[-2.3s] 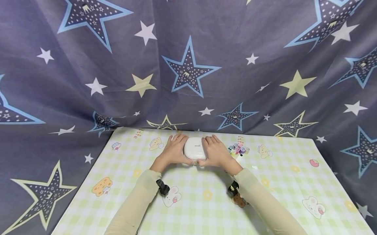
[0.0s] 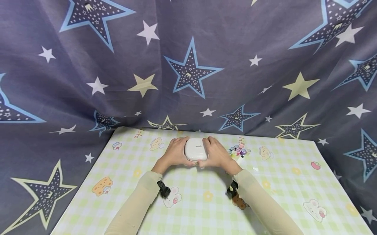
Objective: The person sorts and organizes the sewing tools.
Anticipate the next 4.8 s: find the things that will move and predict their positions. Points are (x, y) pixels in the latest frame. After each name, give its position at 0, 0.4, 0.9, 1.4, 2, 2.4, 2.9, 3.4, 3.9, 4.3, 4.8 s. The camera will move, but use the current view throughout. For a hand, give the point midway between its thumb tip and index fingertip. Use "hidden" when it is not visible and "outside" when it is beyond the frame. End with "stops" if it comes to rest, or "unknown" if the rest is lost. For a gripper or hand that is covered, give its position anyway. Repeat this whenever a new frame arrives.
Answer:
right hand: (196, 151) (196, 150) (196, 148) (197, 151) (198, 149) (198, 148) (199, 139) (204, 136) (204, 130) (204, 124) (206, 122)

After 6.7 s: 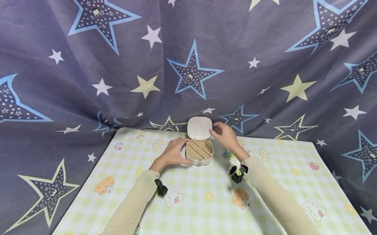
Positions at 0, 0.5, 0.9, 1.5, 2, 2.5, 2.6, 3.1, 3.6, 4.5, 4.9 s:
tan divided insert tray: (199, 150) (199, 150) (198, 150) (198, 150) (198, 150) (198, 149) (198, 149) (198, 150) (199, 148) (210, 140) (226, 138)
right hand: (207, 127) (199, 146) (197, 150) (197, 152) (196, 152) (197, 151) (197, 152) (197, 151) (197, 149) (209, 143) (224, 140)

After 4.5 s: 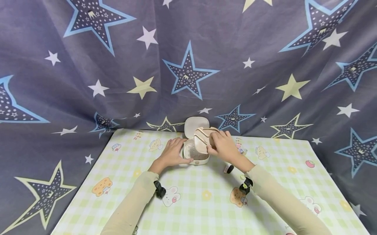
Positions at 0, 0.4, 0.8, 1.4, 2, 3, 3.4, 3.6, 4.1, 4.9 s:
tan divided insert tray: (207, 140) (223, 137) (243, 136) (262, 141) (267, 148) (263, 155) stops
right hand: (206, 143) (221, 140) (241, 138) (260, 144) (265, 152) (260, 156) stops

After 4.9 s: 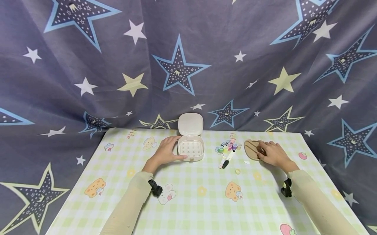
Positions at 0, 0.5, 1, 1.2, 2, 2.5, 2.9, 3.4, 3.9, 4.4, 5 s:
right hand: (253, 151) (253, 148) (245, 140) (241, 140) (235, 143) stops

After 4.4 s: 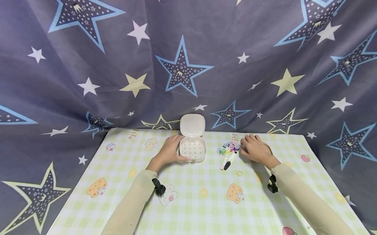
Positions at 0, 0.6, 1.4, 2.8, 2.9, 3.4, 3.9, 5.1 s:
small silver thimble: (242, 146) (243, 146) (231, 139) (194, 134) (193, 134) (189, 140) (186, 143) hidden
right hand: (237, 147) (238, 146) (225, 137) (189, 133) (187, 134) (185, 140) (181, 143) (181, 145)

